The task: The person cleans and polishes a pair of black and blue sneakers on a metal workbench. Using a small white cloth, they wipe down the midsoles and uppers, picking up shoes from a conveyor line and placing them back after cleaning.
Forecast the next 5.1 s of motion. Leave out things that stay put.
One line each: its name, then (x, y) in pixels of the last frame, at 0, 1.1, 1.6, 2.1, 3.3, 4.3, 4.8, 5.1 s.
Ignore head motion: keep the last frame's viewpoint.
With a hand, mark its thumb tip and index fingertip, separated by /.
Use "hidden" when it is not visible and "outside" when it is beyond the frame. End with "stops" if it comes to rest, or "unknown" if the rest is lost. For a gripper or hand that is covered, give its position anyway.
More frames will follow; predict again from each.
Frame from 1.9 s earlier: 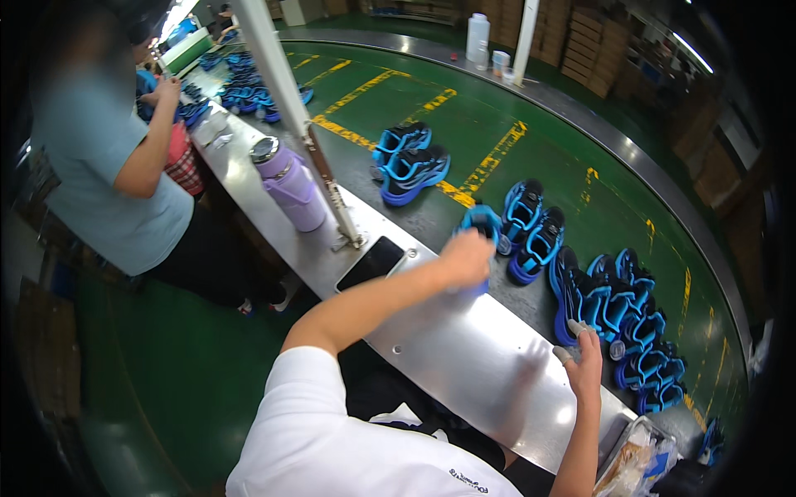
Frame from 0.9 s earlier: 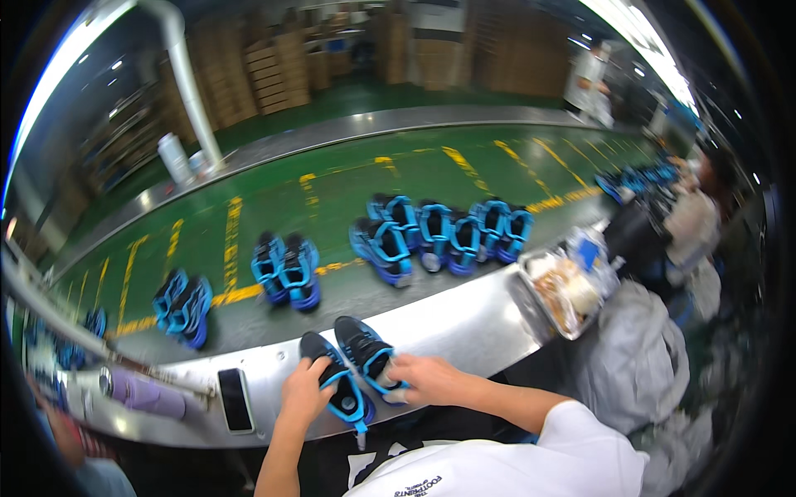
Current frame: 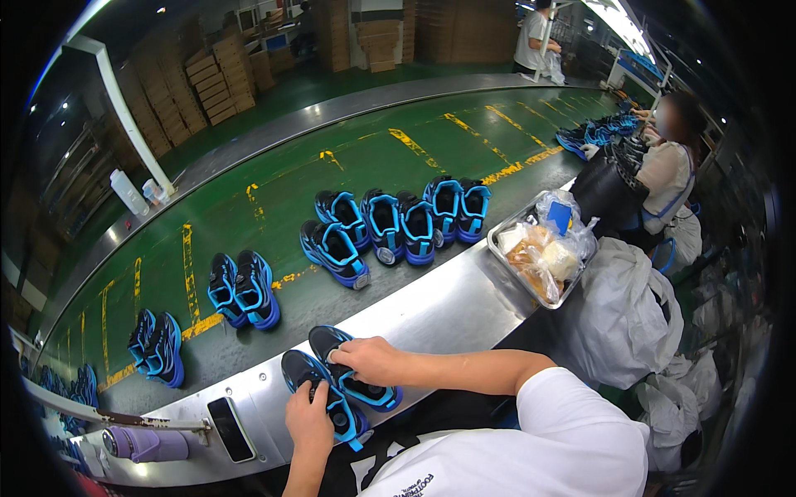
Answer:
black and blue sneaker: (323, 396) (346, 393) (355, 394) (323, 379) (345, 382) (265, 406) stops
black and blue sneaker: (353, 368) (374, 353) (400, 369) (353, 354) (376, 358) (293, 391) stops
left hand: (321, 409)/(324, 387) (360, 403)/(366, 385) (372, 395)/(370, 385) (331, 375)/(335, 369) (357, 377)/(352, 362) (283, 414)/(290, 409) (273, 411)/(278, 404) (274, 411)/(278, 404)
right hand: (355, 375)/(334, 361) (388, 367)/(369, 363) (405, 390)/(392, 378) (357, 361)/(349, 358) (387, 363)/(376, 358) (279, 406)/(269, 403) (271, 403)/(264, 399) (270, 405)/(263, 400)

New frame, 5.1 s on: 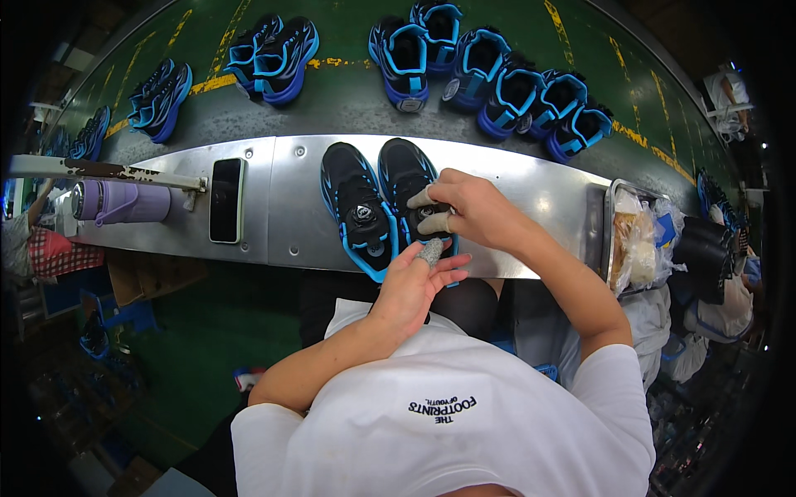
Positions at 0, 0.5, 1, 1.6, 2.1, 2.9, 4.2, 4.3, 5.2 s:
black and blue sneaker: (358, 209) (358, 209) (358, 209) (358, 209) (346, 239) (378, 199) (364, 186) (363, 180) hidden
black and blue sneaker: (414, 199) (416, 209) (433, 213) (439, 211) (429, 195) (429, 195) (429, 195) (429, 195) outside
left hand: (437, 250)/(447, 236) (436, 258)/(448, 246) (455, 264)/(465, 255) (448, 279)/(453, 274) (320, 251)/(328, 222) (380, 195)/(392, 171) (360, 175)/(364, 162) (354, 174)/(361, 161) unknown
right hand: (431, 230)/(413, 208) (433, 239)/(421, 216) (457, 245)/(445, 222) (447, 235)/(443, 211) (276, 147)/(279, 130) (339, 116)/(333, 105) (326, 104)/(319, 96) (322, 99)/(315, 91) unknown

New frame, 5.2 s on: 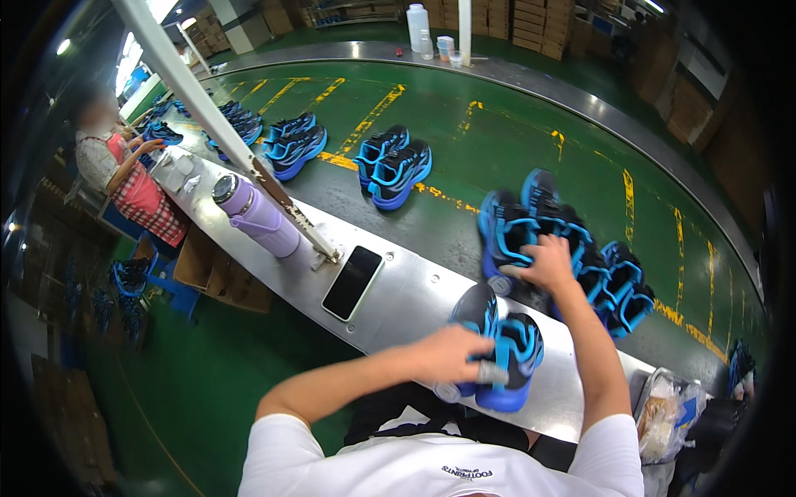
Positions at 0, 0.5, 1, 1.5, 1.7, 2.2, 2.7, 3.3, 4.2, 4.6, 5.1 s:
black and blue sneaker: (469, 333) (554, 151) (503, 216) stops
black and blue sneaker: (511, 360) (562, 183) (515, 219) stops
black and blue sneaker: (504, 240) (649, 234) (708, 396) (697, 445) (699, 429) (700, 433) (695, 436) (667, 438) (574, 396) (657, 423) (668, 460)
black and blue sneaker: (541, 211) (631, 226) (663, 366) (647, 396) (650, 389) (658, 399) (656, 402) (634, 393) (569, 371) (620, 388) (636, 417)
left hand: (500, 378)/(487, 360) (588, 201)/(583, 185) (703, 412)/(716, 388) (693, 453)/(706, 440) (696, 437)/(706, 429) (698, 442)/(704, 435) (690, 447)/(700, 439) (662, 450)/(675, 431) (582, 397)/(582, 394) (659, 427)/(661, 424) (670, 465)/(674, 456)
right hand: (511, 273)/(527, 253) (647, 271)/(653, 254) (716, 424)/(726, 408) (711, 427)/(723, 411) (712, 411)/(719, 399) (712, 415)/(718, 407) (710, 419)/(715, 412) (675, 427)/(679, 419) (587, 397)/(588, 393) (663, 418)/(664, 409) (674, 454)/(679, 446)

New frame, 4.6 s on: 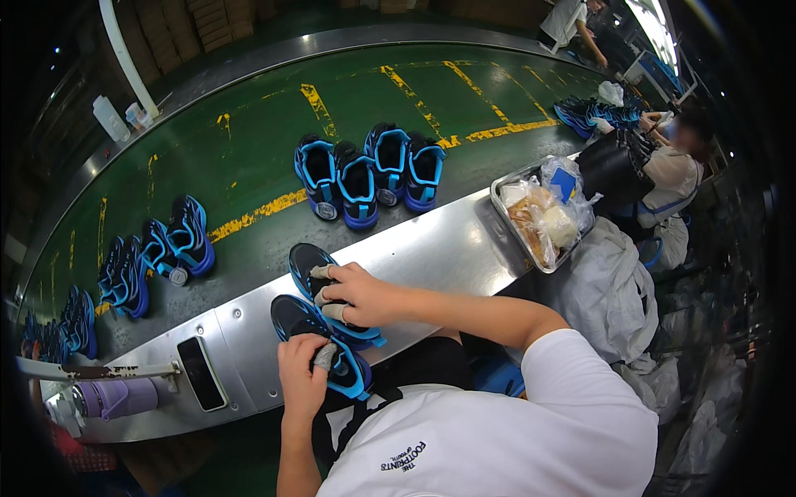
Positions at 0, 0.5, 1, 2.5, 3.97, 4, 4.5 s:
black and blue sneaker: (320, 345) (444, 372) (368, 354) (539, 280) (315, 342) stops
black and blue sneaker: (331, 291) (467, 314) (422, 308) (577, 231) (334, 324) stops
left hand: (323, 352)/(321, 344) (468, 382)/(458, 363) (364, 390)/(375, 338) (569, 284)/(563, 260) (349, 341)/(353, 331) stops
right hand: (335, 321)/(319, 308) (466, 346)/(453, 331) (424, 323)/(402, 323) (582, 243)/(568, 236) (346, 334)/(329, 325) stops

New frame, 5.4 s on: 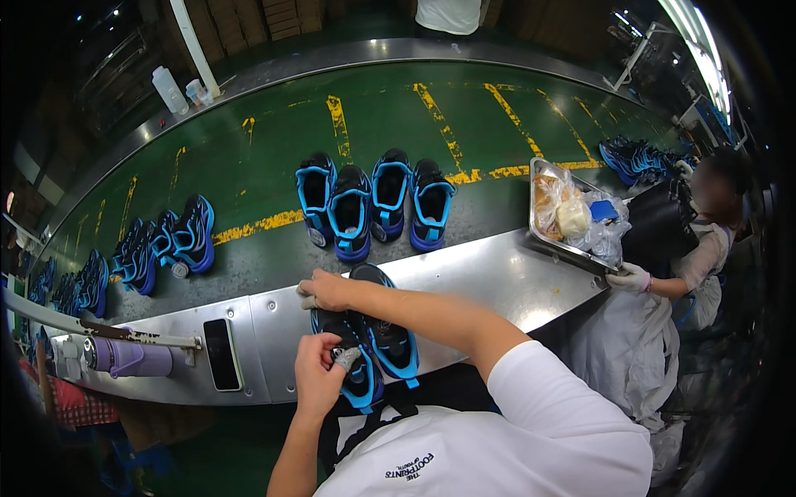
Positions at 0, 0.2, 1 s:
black and blue sneaker: (347, 354) (338, 347) (284, 357)
left hand: (350, 357)/(337, 341) (337, 365)/(332, 341) (279, 365)/(276, 353)
right hand: (302, 307)/(300, 292) (290, 299)/(287, 283) (263, 331)/(263, 324)

